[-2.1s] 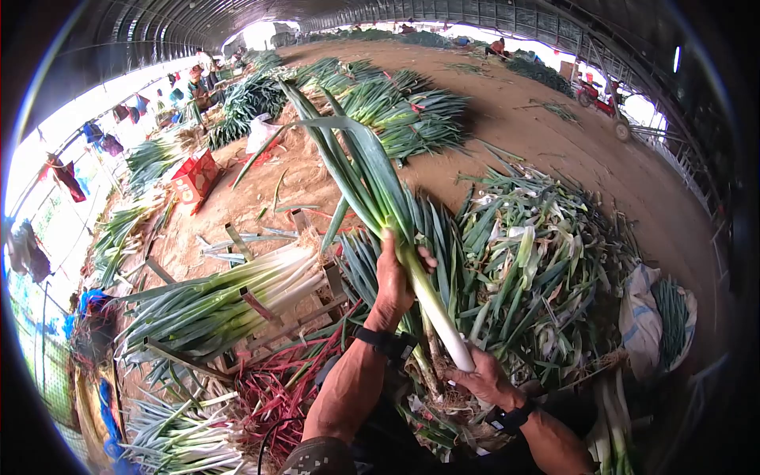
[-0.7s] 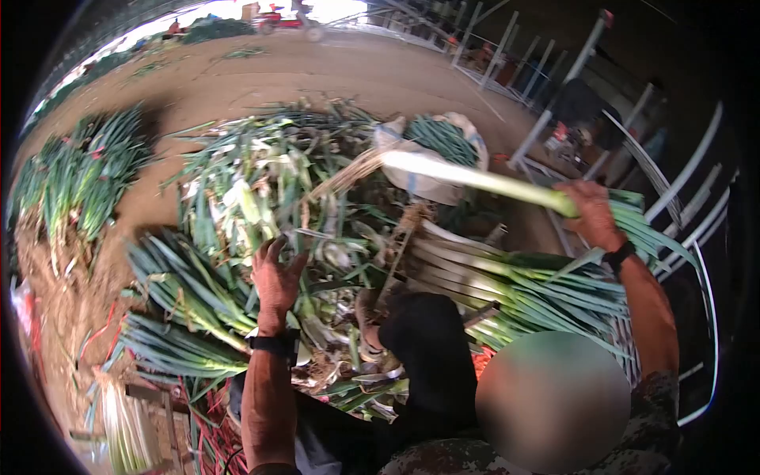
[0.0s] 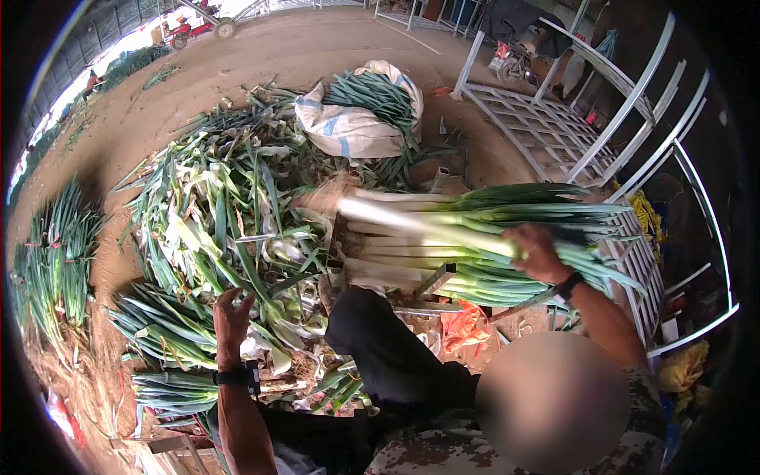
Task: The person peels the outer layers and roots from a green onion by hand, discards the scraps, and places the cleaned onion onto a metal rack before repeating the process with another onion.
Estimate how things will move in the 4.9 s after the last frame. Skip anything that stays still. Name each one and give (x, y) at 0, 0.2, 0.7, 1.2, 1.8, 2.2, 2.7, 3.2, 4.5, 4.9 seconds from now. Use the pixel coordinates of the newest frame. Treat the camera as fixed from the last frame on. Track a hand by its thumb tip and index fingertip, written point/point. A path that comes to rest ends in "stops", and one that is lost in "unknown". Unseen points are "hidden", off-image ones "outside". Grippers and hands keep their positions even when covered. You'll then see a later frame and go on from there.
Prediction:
green onion with long white stalk: (496, 243) (479, 267) (471, 268) (472, 265) (474, 279) (483, 283) (482, 282) (482, 279) (474, 277) (461, 273)
loose green leaf: hidden hidden hidden hidden hidden hidden (527, 256) (555, 218) hidden hidden
left hand: (251, 297)/(240, 291) (248, 302)/(237, 296) (289, 282)/(286, 274) (372, 257)/(376, 242) (374, 272)/(373, 259) (376, 272)/(375, 258) stops
right hand: (516, 263)/(506, 235) (491, 281)/(480, 257) (500, 279)/(486, 254) (501, 280)/(486, 252) (486, 281)/(477, 260) (560, 280)/(542, 291) (556, 278)/(537, 287) (560, 260)/(560, 246) (489, 266)/(490, 250) (454, 267)/(454, 252)

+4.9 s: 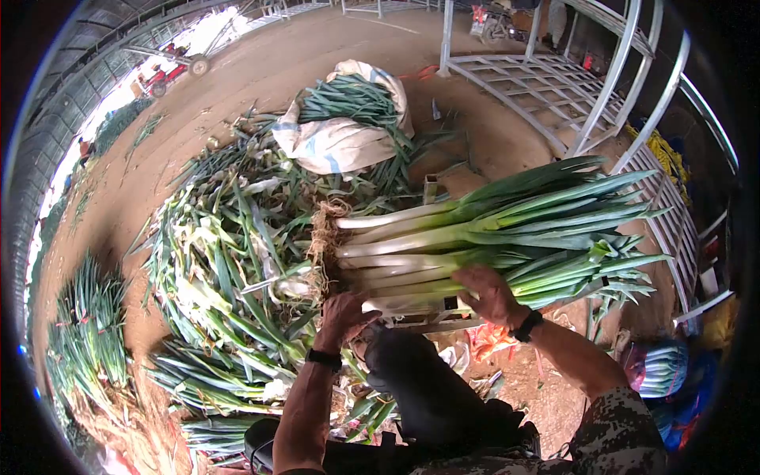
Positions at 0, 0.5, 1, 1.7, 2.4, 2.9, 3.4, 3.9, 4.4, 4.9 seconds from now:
left hand: (376, 311)/(373, 292) (366, 292)/(351, 262) (372, 292)/(367, 288) (369, 292)/(365, 277) (272, 310)/(274, 303) (187, 400)/(195, 391) (204, 413)/(209, 405) (215, 435)/(213, 425) (217, 429)/(213, 420) (233, 432)/(230, 423)
right hand: (459, 295)/(456, 277) (459, 268)/(455, 261) (459, 287)/(454, 279) (474, 276)/(465, 255) (467, 282)/(462, 255) (337, 326)/(335, 316) (321, 301)/(312, 279) (296, 246)/(315, 242) (306, 267)/(315, 261) (341, 278)/(343, 267)

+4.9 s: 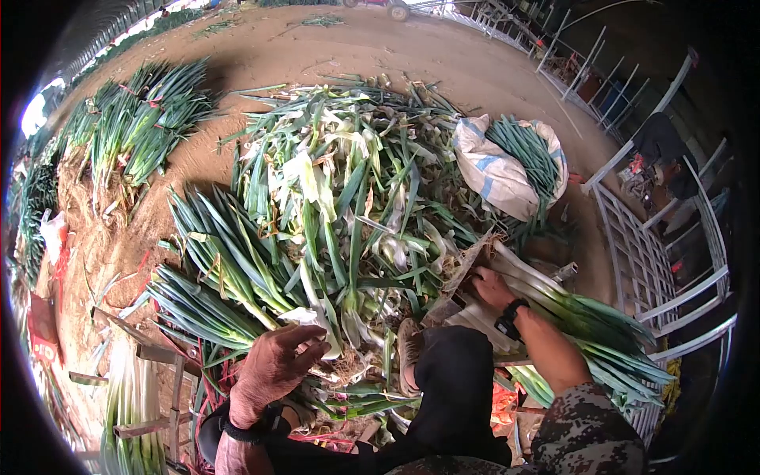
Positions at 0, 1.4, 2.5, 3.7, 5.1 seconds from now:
green onion with thick leaves: (249, 335) (249, 335) (249, 335) (234, 334) (263, 265)
left hand: (324, 349)/(321, 336) (328, 347)/(322, 334) (336, 369)/(330, 352) (244, 325)/(250, 327) (313, 329)/(295, 307)
right hand: (472, 280)/(474, 274) (445, 305)/(439, 300) (480, 303)/(488, 293) (300, 287)/(289, 294) (298, 259)/(288, 239)

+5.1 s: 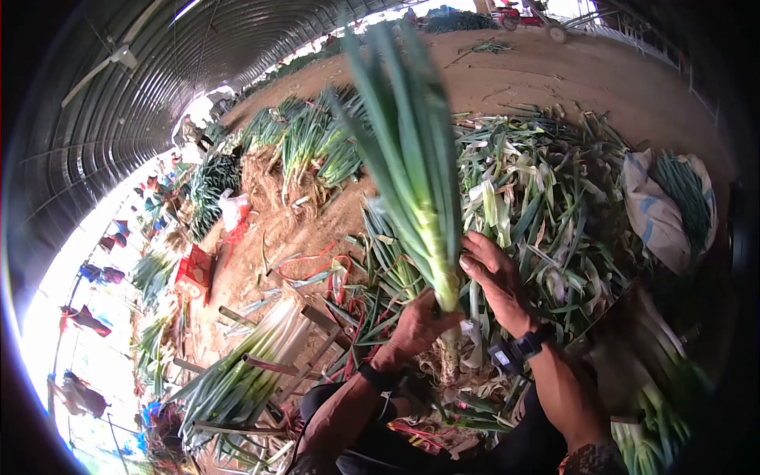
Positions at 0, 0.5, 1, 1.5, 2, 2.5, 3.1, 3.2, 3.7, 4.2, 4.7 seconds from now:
green onion with thick leaves: (439, 267) (467, 261) (468, 257) (472, 263) (475, 265) (455, 271) (442, 291) (440, 301) (440, 290) (400, 279) (328, 276)
outer onion leaf with white sheath: hidden hidden hidden hidden hidden hidden hidden hidden (444, 187) (437, 203) (401, 328)
left hand: (463, 317)/(455, 297) (438, 312)/(432, 289) (447, 302)/(454, 307) (449, 288)/(480, 280) (462, 347)/(463, 336) (450, 293)/(453, 292) (434, 312)/(446, 312) (443, 326)/(445, 321) (442, 313)/(445, 301) (404, 286)/(411, 277) (328, 272)/(337, 268)
right hand: (466, 257)/(462, 244) (463, 276)/(464, 270) (465, 273)/(469, 258) (484, 254)/(468, 256) (480, 260)/(473, 256) (460, 268)/(457, 258) (448, 289)/(444, 285) (441, 303)/(439, 297) (444, 292)/(443, 283) (438, 274)/(432, 280) (420, 379)/(426, 381)

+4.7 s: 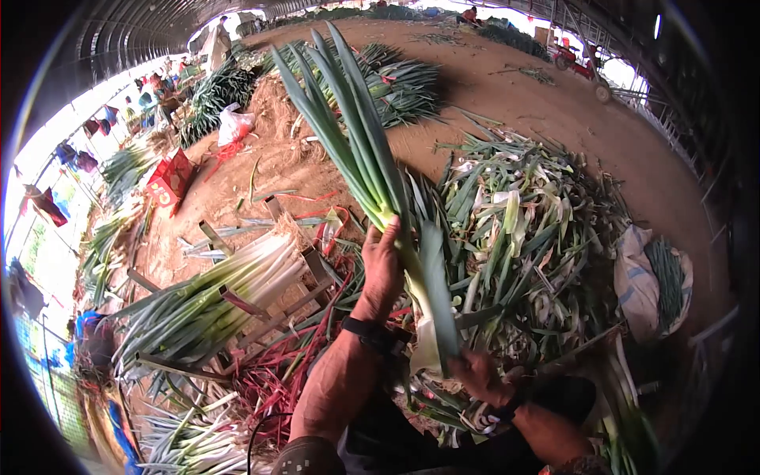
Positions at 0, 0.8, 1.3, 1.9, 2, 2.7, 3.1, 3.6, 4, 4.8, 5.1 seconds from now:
green onion with thick leaves: (389, 223) (368, 228) (360, 226) (357, 235) (353, 240) (324, 246) (324, 243) (342, 238) (341, 241) (352, 248) (339, 255)
outer onion leaf with white sheath: (439, 303) (452, 317) (451, 320) (476, 321) (478, 319) (504, 413) (541, 295) hidden hidden hidden hidden
left hand: (394, 219)/(401, 217) (369, 219)/(372, 214) (358, 222)/(365, 220) (356, 225)/(369, 231) (348, 225)/(362, 230) (310, 228)/(326, 232) (286, 229)/(319, 226) (308, 214)/(347, 222) (313, 215)/(354, 214) (332, 213)/(367, 200) (310, 219)/(343, 202)
right hand: (449, 361)/(449, 364) (428, 351)/(446, 357) (430, 363)/(432, 364) (453, 325)/(446, 336) (452, 332)/(448, 346) (512, 438)/(509, 441) (598, 277)/(588, 264) (431, 327)/(434, 318) (475, 293)/(465, 301) (462, 310)/(456, 317) (490, 304)/(490, 316)

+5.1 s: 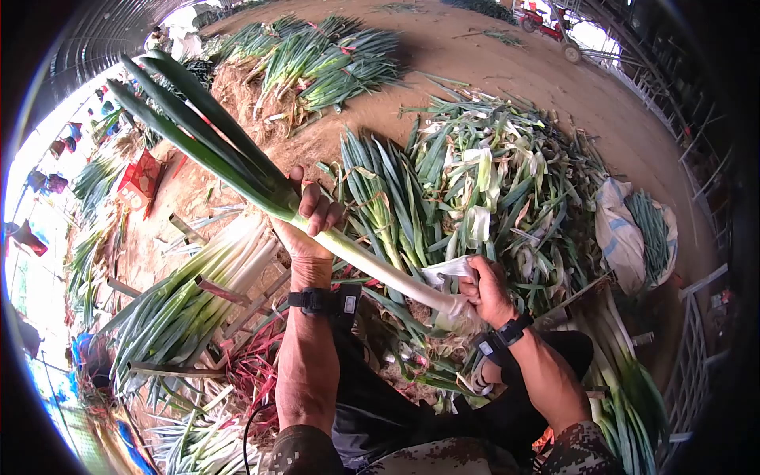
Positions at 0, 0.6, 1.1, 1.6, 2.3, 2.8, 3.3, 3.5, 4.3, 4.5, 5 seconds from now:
green onion with thick leaves: (303, 222) (288, 223) (280, 226) (274, 226) (275, 223) (277, 228) (276, 227) (271, 227) (282, 225) stops
left hand: (270, 189)/(300, 167) (256, 191)/(281, 170) (232, 210)/(260, 199) (235, 219)/(257, 209) (230, 212)/(253, 199) (233, 220)/(258, 211) (230, 218)/(254, 197) (222, 216)/(244, 189) (240, 213)/(262, 200) (239, 213)/(262, 198) (235, 210)/(265, 189)
right hand: (469, 259)/(471, 272) (434, 309)/(437, 295) (480, 299)/(482, 290) (478, 268)/(475, 258) (492, 267)/(494, 270) (459, 308)/(454, 284) (546, 257)/(544, 249) (554, 255)/(551, 245) (440, 285)/(440, 277) (442, 282)/(444, 278) (446, 293)/(439, 280)

